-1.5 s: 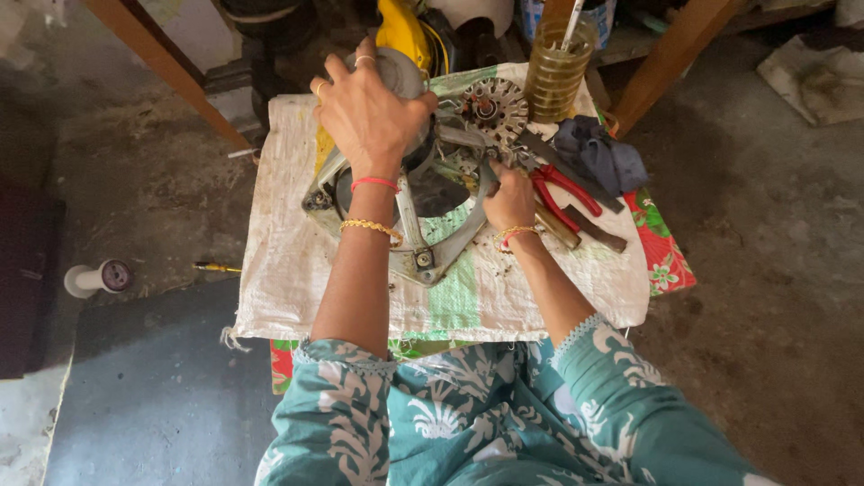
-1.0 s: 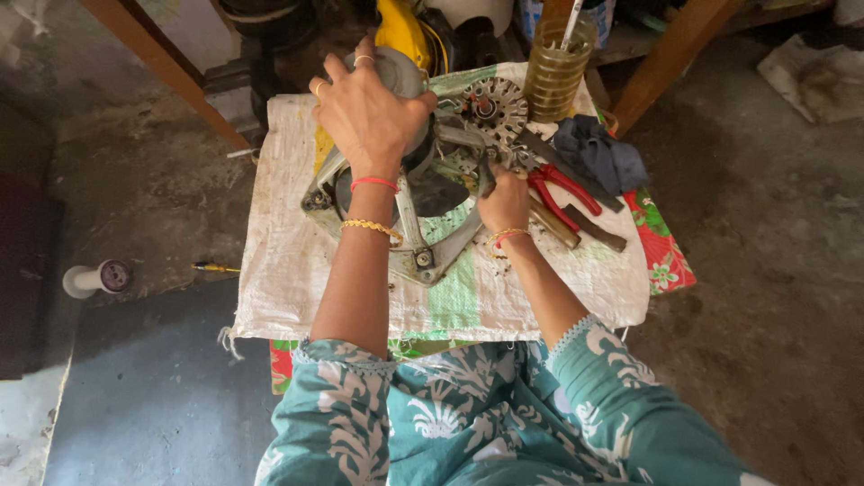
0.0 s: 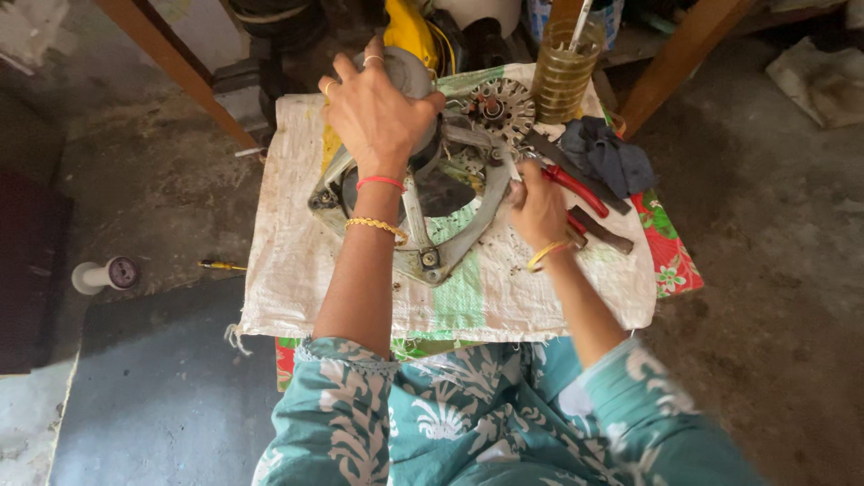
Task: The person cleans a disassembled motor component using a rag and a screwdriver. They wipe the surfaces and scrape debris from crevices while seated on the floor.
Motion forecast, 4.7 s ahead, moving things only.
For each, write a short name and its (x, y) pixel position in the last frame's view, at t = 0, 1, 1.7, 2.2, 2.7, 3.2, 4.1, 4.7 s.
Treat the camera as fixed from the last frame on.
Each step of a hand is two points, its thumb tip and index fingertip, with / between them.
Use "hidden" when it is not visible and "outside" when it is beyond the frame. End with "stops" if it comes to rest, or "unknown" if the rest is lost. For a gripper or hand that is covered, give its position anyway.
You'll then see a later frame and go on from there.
yellow-handled scraping tool: (520, 186) (562, 158) (563, 157) (543, 150) (483, 220) (498, 219) (561, 158) (565, 136)
right hand: (515, 185)/(516, 169) (525, 175)/(520, 162) (531, 169)/(521, 157) (545, 153)/(543, 153) (488, 173)/(484, 181) (489, 175)/(489, 181) (512, 153)/(511, 144) (530, 140)/(512, 116)

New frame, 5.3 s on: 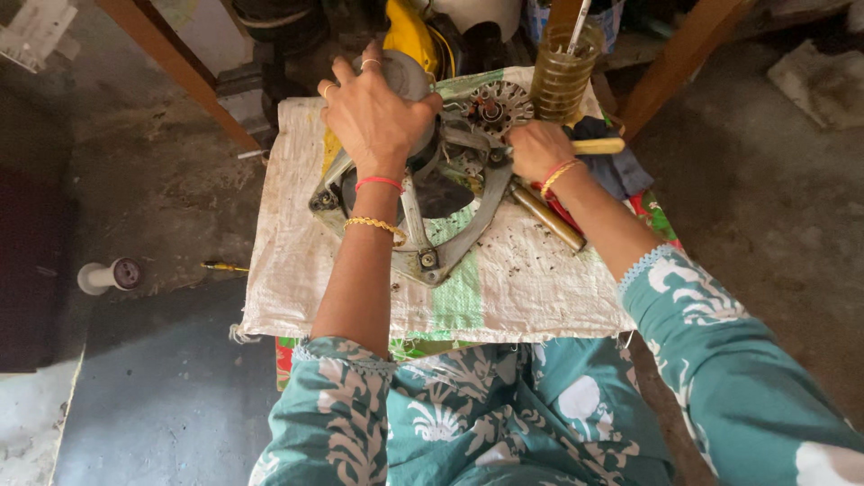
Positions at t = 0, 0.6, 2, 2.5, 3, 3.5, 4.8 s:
yellow-handled scraping tool: (568, 147) (509, 170) (531, 186) (526, 198) (494, 200) (512, 202) (581, 211)
right hand: (524, 157)/(523, 152) (506, 171)/(499, 152) (522, 183)/(522, 168) (518, 191)/(519, 173) (494, 206)/(494, 185) (508, 189)/(507, 174) (561, 190)/(565, 177)

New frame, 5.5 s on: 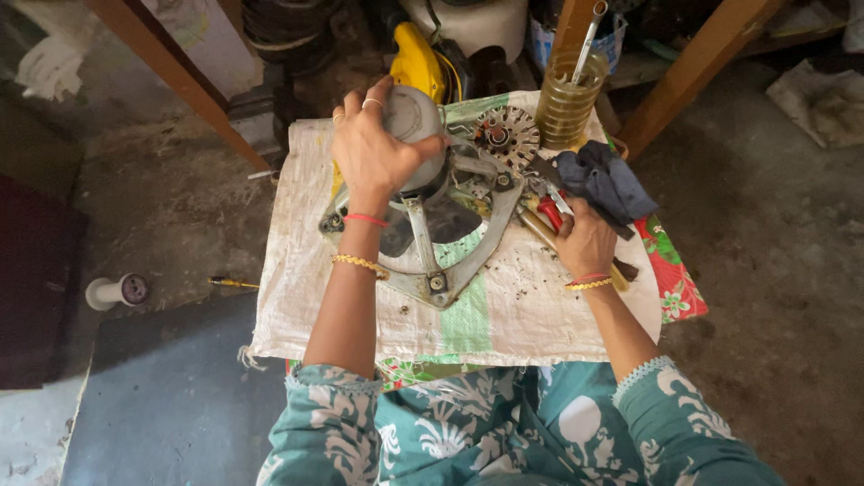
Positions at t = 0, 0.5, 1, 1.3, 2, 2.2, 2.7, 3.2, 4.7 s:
yellow-handled scraping tool: (586, 238) (482, 203) (485, 211) (485, 212) (476, 220) (489, 203) (547, 130) (553, 132) (536, 124)
right hand: (567, 216)/(570, 202) (468, 184)/(466, 164) (468, 196)/(466, 187) (466, 197)/(464, 188) (461, 202)/(457, 187) (478, 194)/(485, 171) (509, 156)/(497, 150) (509, 152)/(499, 148) (500, 157)/(490, 150)

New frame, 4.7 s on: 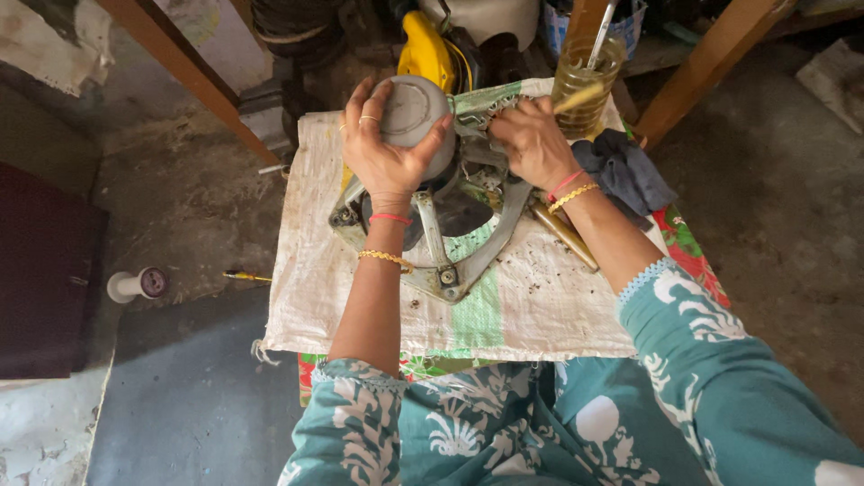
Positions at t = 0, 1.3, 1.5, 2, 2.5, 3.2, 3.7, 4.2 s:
yellow-handled scraping tool: (548, 112) (530, 194) (528, 187) (511, 186) (510, 182) (507, 186) (508, 191) (517, 184)
right hand: (511, 148)/(501, 140) (479, 198)/(470, 194) (481, 196)/(473, 193) (468, 190)/(472, 191) (471, 187)/(472, 186) (468, 191)/(470, 190) (475, 197)/(478, 198) (468, 196)/(469, 196)

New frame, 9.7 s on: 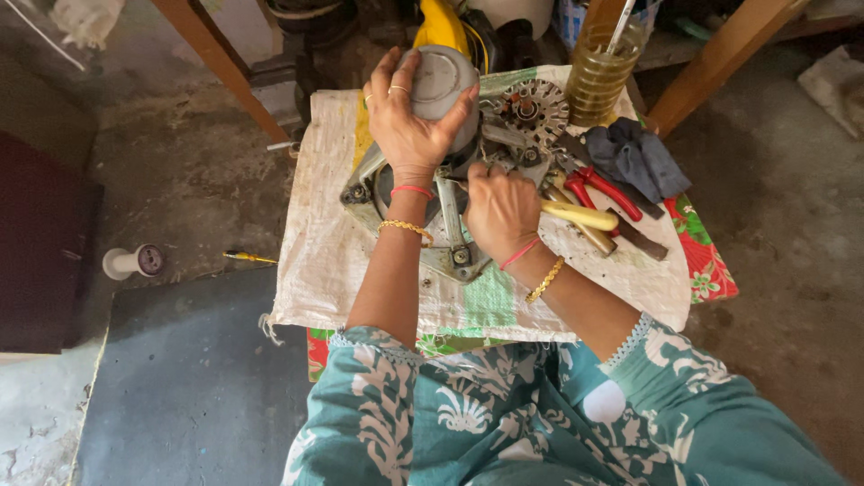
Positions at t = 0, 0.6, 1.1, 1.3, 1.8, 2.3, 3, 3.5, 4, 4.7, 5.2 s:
yellow-handled scraping tool: (543, 205) (541, 202) (541, 207) (548, 211) (546, 179) (497, 207) (487, 224) (483, 237) (485, 248) (465, 233) (492, 249)
right hand: (483, 190)/(486, 182) (482, 190)/(484, 185) (480, 195)/(481, 193) (475, 221)/(490, 221) (482, 178)/(501, 177) (485, 203)/(483, 177) (470, 203)/(473, 191) (460, 210)/(463, 204) (463, 203)/(469, 198) (459, 213)/(465, 209) (466, 205)/(472, 203)

